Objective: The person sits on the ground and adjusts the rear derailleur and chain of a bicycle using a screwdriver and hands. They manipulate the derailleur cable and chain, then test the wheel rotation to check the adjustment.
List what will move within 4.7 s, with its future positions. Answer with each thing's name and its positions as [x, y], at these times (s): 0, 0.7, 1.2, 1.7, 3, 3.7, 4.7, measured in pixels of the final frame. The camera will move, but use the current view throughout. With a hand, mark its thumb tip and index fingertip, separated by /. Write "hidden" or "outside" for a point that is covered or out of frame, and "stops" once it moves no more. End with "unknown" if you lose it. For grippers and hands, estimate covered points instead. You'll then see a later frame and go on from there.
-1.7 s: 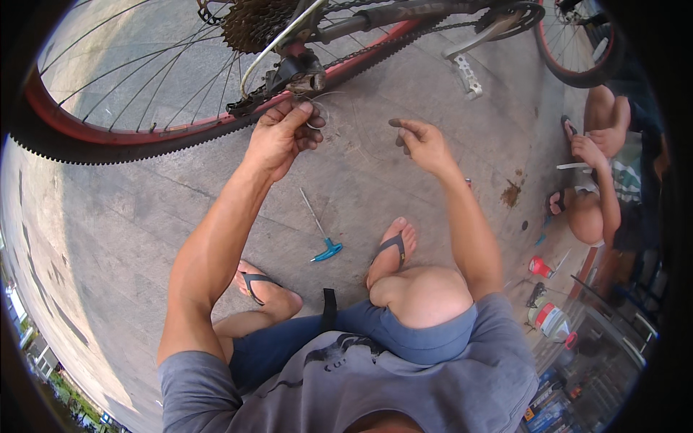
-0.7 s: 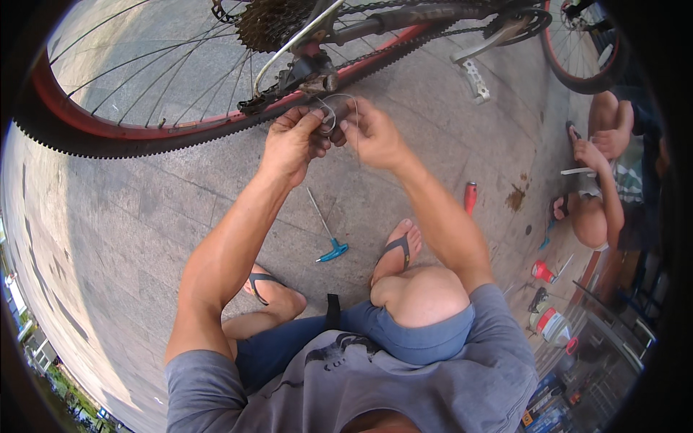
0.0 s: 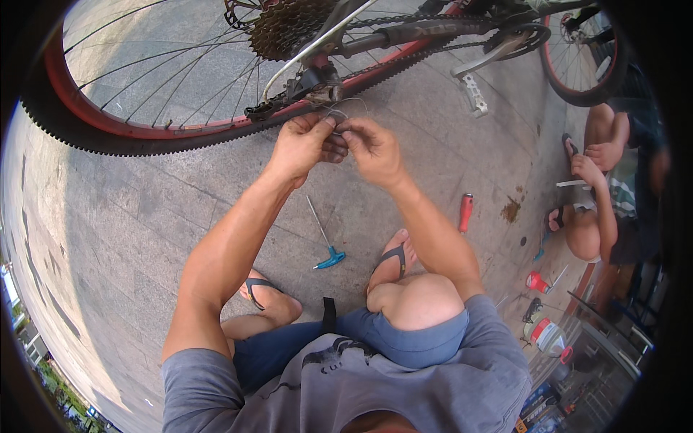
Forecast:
thin steel derailleur cable: [343, 114] [347, 123] [343, 131] [337, 124] [351, 114] [324, 140] [261, 129]
left hand: [331, 118]/[340, 125] [330, 118]/[340, 121] [327, 125]/[326, 123] [321, 120]/[324, 116] [319, 121]/[319, 114] [323, 132]/[321, 125] [319, 144]/[309, 137]
right hand: [343, 137]/[341, 126] [489, 212]/[481, 211] [529, 144]/[510, 137] [352, 144]/[353, 129] [415, 137]/[415, 122] [345, 177]/[331, 164] [292, 133]/[270, 114]

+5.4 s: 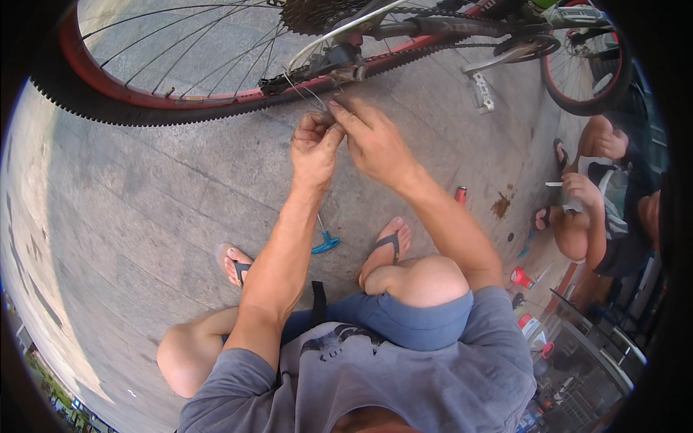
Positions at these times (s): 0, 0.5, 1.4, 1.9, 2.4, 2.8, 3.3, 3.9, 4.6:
thin steel derailleur cable: [316, 99] [337, 122] [343, 105] [332, 107] [344, 115] [361, 114] [356, 121] [369, 110] [364, 104]
left hand: [341, 126]/[332, 121] [328, 117]/[320, 114] [318, 111]/[317, 110] [325, 117]/[322, 115] [314, 108]/[327, 111] [355, 109]/[354, 104] [346, 104]/[348, 112] [357, 96]/[355, 102] [356, 96]/[355, 97]
right hand: [351, 134]/[333, 107] [441, 176]/[433, 170] [370, 115]/[374, 100] [344, 130]/[342, 112] [408, 186]/[407, 181] [440, 223]/[441, 219] [471, 193]/[471, 191] [402, 153]/[407, 130] [360, 112]/[366, 101]

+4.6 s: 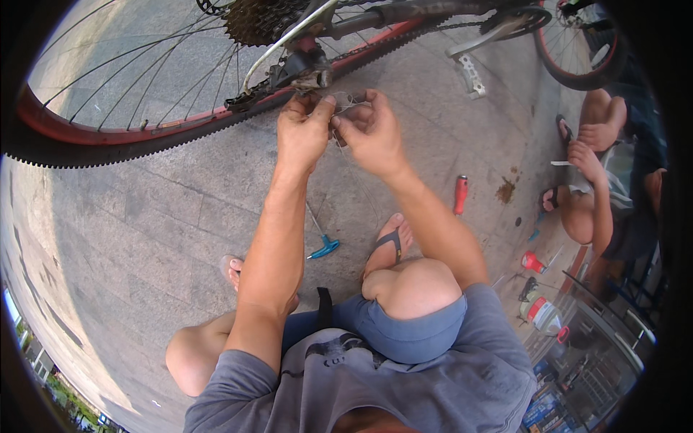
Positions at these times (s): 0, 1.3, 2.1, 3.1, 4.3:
thin steel derailleur cable: [342, 106] [337, 109] [327, 114] [342, 123] [331, 121]
right hand: [338, 116]/[344, 102] [338, 137]/[333, 136] [327, 147]/[325, 139] [363, 122]/[363, 115] [345, 160]/[338, 147]

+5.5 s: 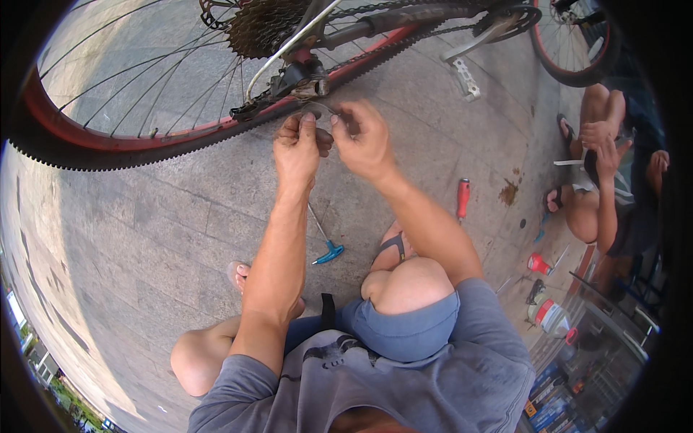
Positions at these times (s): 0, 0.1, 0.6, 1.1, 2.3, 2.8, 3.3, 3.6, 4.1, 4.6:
thin steel derailleur cable: [323, 107] [319, 121] [334, 140] [295, 160] [309, 105] [305, 106] [302, 102] [290, 100] [271, 97] [284, 99]
left hand: [312, 117]/[318, 118] [308, 128]/[319, 127] [295, 143]/[312, 142] [215, 169]/[226, 164] [285, 100]/[287, 98] [289, 91]/[285, 85] [283, 98]/[278, 84] [273, 92]/[264, 80] [241, 101]/[252, 89] [263, 105]/[273, 96]
right hand: [332, 122]/[336, 105] [326, 129]/[328, 108] [331, 122]/[331, 118] [330, 123]/[327, 123] [317, 88]/[316, 87] [313, 100]/[316, 97] [313, 99]/[314, 94] [302, 104]/[314, 99] [288, 101]/[294, 96] [290, 99]/[289, 99]

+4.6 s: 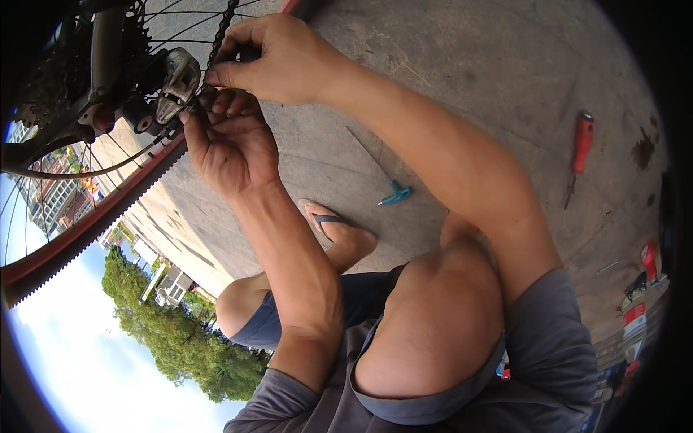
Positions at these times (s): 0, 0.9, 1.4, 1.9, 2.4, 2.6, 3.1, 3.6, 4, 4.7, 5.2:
thin steel derailleur cable: [202, 89] [207, 87] [212, 87] [243, 43] stops
blue T-handle hex key: [389, 179] [389, 179] [389, 179] [381, 166] [391, 149] [390, 146] [308, 146] [277, 157] [276, 164] [282, 171] [282, 162]
left hand: [183, 115]/[189, 95] [186, 109]/[202, 93] [186, 110]/[195, 98] [224, 114]/[239, 96] [212, 110]/[220, 89] [248, 108]/[253, 99] [259, 109]/[265, 92] [237, 104]/[236, 88] [227, 103]/[229, 87] [217, 106]/[232, 91] [229, 101]/[233, 88]
right hand: [215, 78]/[225, 68] [227, 73]/[236, 72] [229, 72]/[237, 64] [379, 190]/[375, 178] [400, 160]/[396, 148] [400, 153]/[398, 142] [314, 141]/[321, 124] [294, 154]/[295, 135] [320, 185]/[285, 157] [313, 180]/[296, 167] [306, 167]/[293, 156]

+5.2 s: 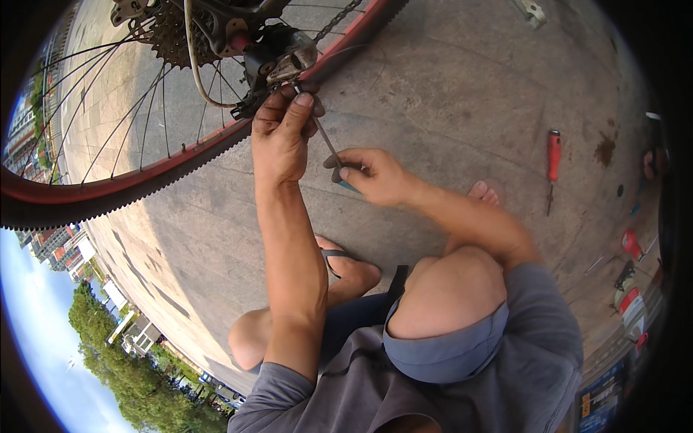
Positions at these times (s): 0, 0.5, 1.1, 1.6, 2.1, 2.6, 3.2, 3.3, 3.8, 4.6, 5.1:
thin steel derailleur cable: [339, 51] [339, 51] hidden hidden hidden [354, 37] [359, 46] [359, 53] [351, 75] [370, 69] [346, 69]
blue T-handle hex key: [337, 160] [344, 161] [341, 171] [342, 160] [342, 163] [403, 206] [391, 217] stops
left hand: [304, 97]/[306, 89] [290, 100]/[305, 91] [282, 104]/[299, 93] [261, 97]/[272, 79] [262, 93]/[261, 79] [279, 95]/[276, 86] [293, 89]/[290, 83] [296, 85]/[294, 78] [279, 110]/[272, 100] [286, 98]/[286, 85] [254, 93]/[251, 88]
right hand: [342, 180]/[327, 171] [352, 213]/[329, 172] [353, 202]/[331, 199] [354, 194]/[344, 183] [357, 196]/[353, 187] [411, 216]/[412, 207] [395, 55]/[385, 46] [402, 60]/[391, 50] [385, 43]/[383, 37] [403, 72]/[399, 73] [377, 66]/[378, 58]

